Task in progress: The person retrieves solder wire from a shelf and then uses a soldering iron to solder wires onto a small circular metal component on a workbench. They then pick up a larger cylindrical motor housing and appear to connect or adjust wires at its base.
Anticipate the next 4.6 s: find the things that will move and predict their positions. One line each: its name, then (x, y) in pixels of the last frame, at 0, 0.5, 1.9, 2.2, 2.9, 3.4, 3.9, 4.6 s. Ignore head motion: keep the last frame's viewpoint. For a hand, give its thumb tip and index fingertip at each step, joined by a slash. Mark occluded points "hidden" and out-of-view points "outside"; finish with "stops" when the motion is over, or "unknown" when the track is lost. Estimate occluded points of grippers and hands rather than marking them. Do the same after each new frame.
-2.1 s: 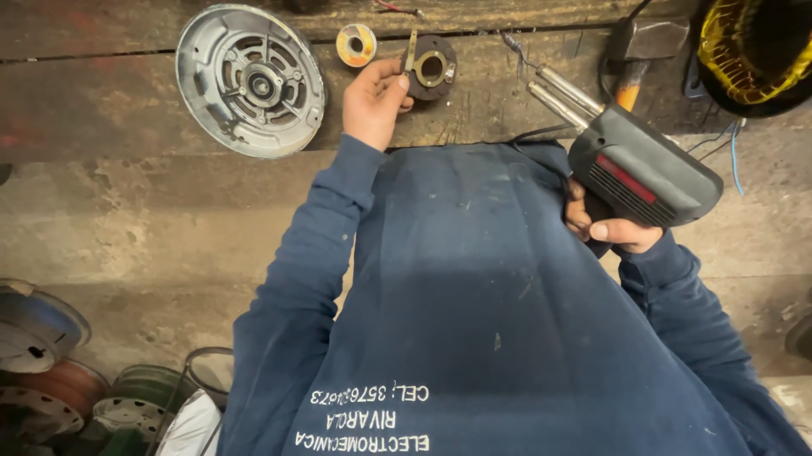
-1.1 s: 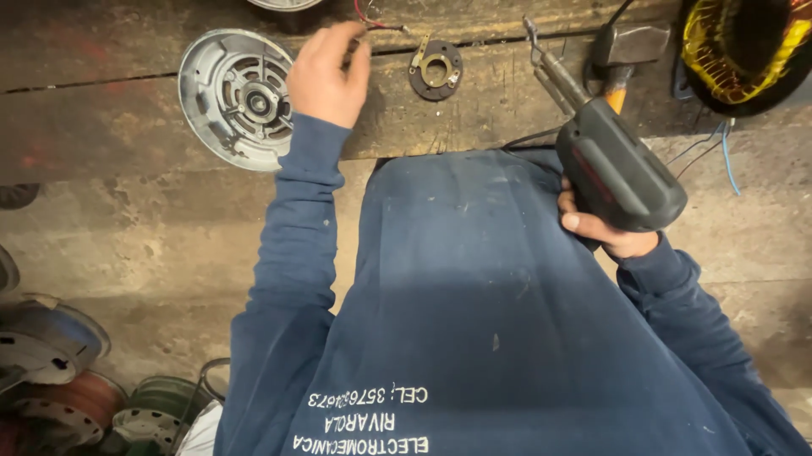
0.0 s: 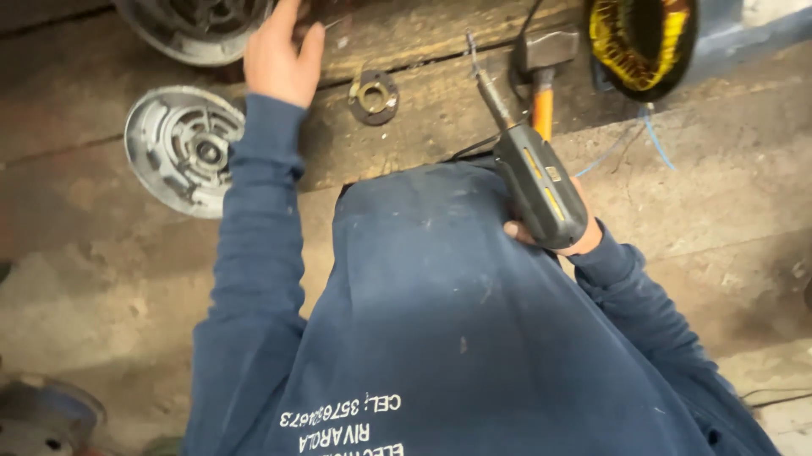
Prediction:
black soldering gun: (535, 181) (577, 179) outside outside outside outside stops
yellow-handled hammer: (544, 81) (544, 81) (544, 81) (544, 81) (544, 81) (550, 107) (538, 108) (140, 39)
left hand: (318, 33)/(303, 5) (351, 92)/(348, 72) outside outside (567, 94)/(558, 71) (551, 138)/(566, 105) (545, 146)/(548, 111) (199, 163)/(58, 26)
right hand: (507, 226)/(513, 178) (519, 230)/(523, 169) outside outside outside (782, 76)/(773, 59) (670, 140)/(668, 128) (695, 74)/(699, 67)

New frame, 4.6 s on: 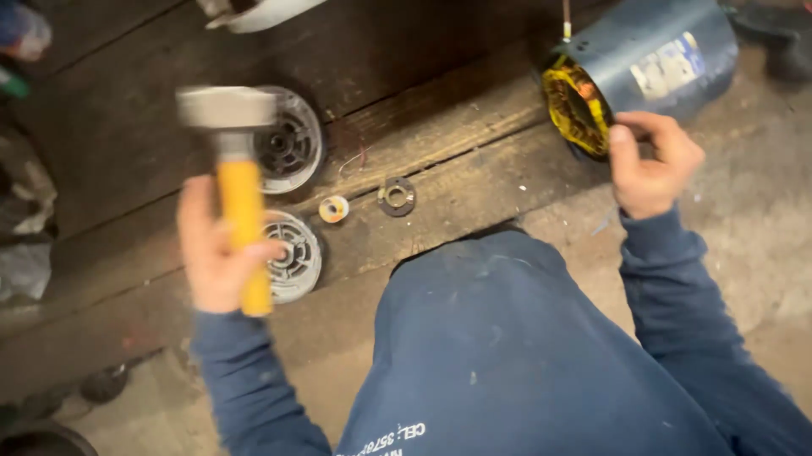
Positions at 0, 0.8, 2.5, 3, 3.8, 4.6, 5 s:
yellow-handled hammer: (239, 177) (151, 237) (178, 238) stops
blue cylindrical motor housing: (644, 73) (628, 89) (575, 88) (563, 112) stops
copper lead wire with yellow sleeve: (566, 15) (566, 15) (561, 190) (585, 160) (583, 164) (595, 156) (599, 157)
left hand: (269, 249)/(197, 180) (170, 262)/(139, 243) (513, 182)/(485, 155) (567, 171)/(568, 162) (569, 174)/(564, 166) (581, 167)/(577, 167) (583, 169)/(582, 166)
right hand: (622, 127)/(625, 122) (705, 54)/(747, 34) (597, 8)/outside (618, 186)/(616, 178) (606, 175)/(608, 159) (593, 165)/(607, 157) (598, 160)/(609, 148)

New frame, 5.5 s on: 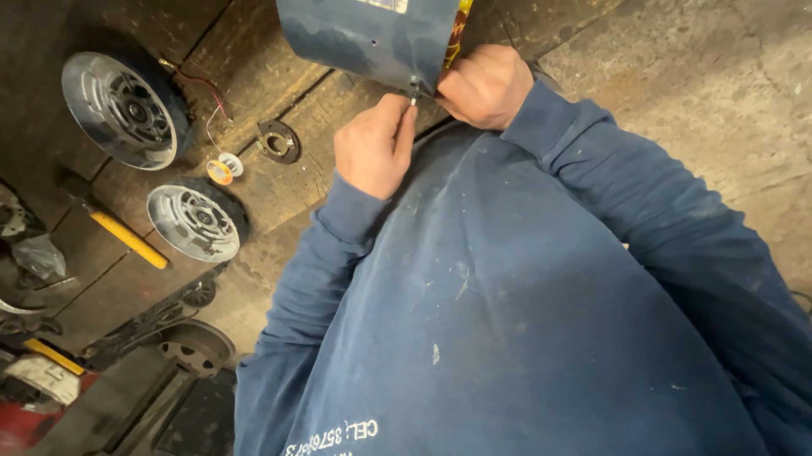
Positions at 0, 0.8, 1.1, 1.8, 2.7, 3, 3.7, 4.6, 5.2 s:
copper lead wire with yellow sleeve: (412, 104) (402, 110) (418, 108) (415, 102) (413, 101) (421, 95) (421, 96) (422, 103) (475, 72)
left hand: (413, 112)/(409, 109) (401, 127)/(400, 119) (416, 123)/(415, 117) (412, 118)/(412, 110) (414, 111)/(418, 121) (420, 108)/(423, 112) (424, 100)/(418, 116) (424, 117)/(421, 126) (438, 119)/(432, 117)
right hand: (438, 95)/(445, 81) (440, 94)/(453, 85) (440, 93)/(450, 80) (444, 97)/(456, 87) (451, 87)/(455, 83) (450, 68)/(457, 75) (451, 81)/(455, 86) (470, 75)/(480, 70) (494, 62)/(485, 62)

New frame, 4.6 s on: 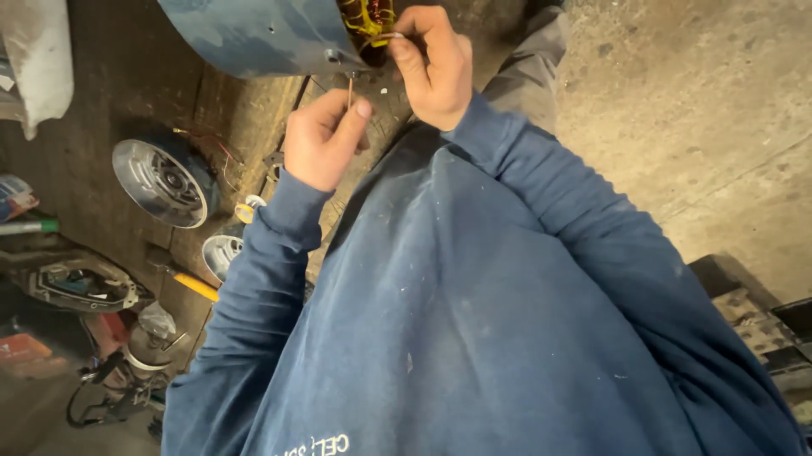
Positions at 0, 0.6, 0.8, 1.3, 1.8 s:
copper lead wire with yellow sleeve: (351, 86) (402, 32) (408, 10) (380, 61) (380, 48)
left hand: (360, 101)/(368, 112) (377, 97)/(377, 99) (389, 106)/(386, 103) (403, 82)/(391, 31) (423, 64)/(413, 42)
right hand: (388, 36)/(397, 26) (415, 12)/(410, 18) outside (415, 103)/(401, 68) (450, 84)/(422, 62)

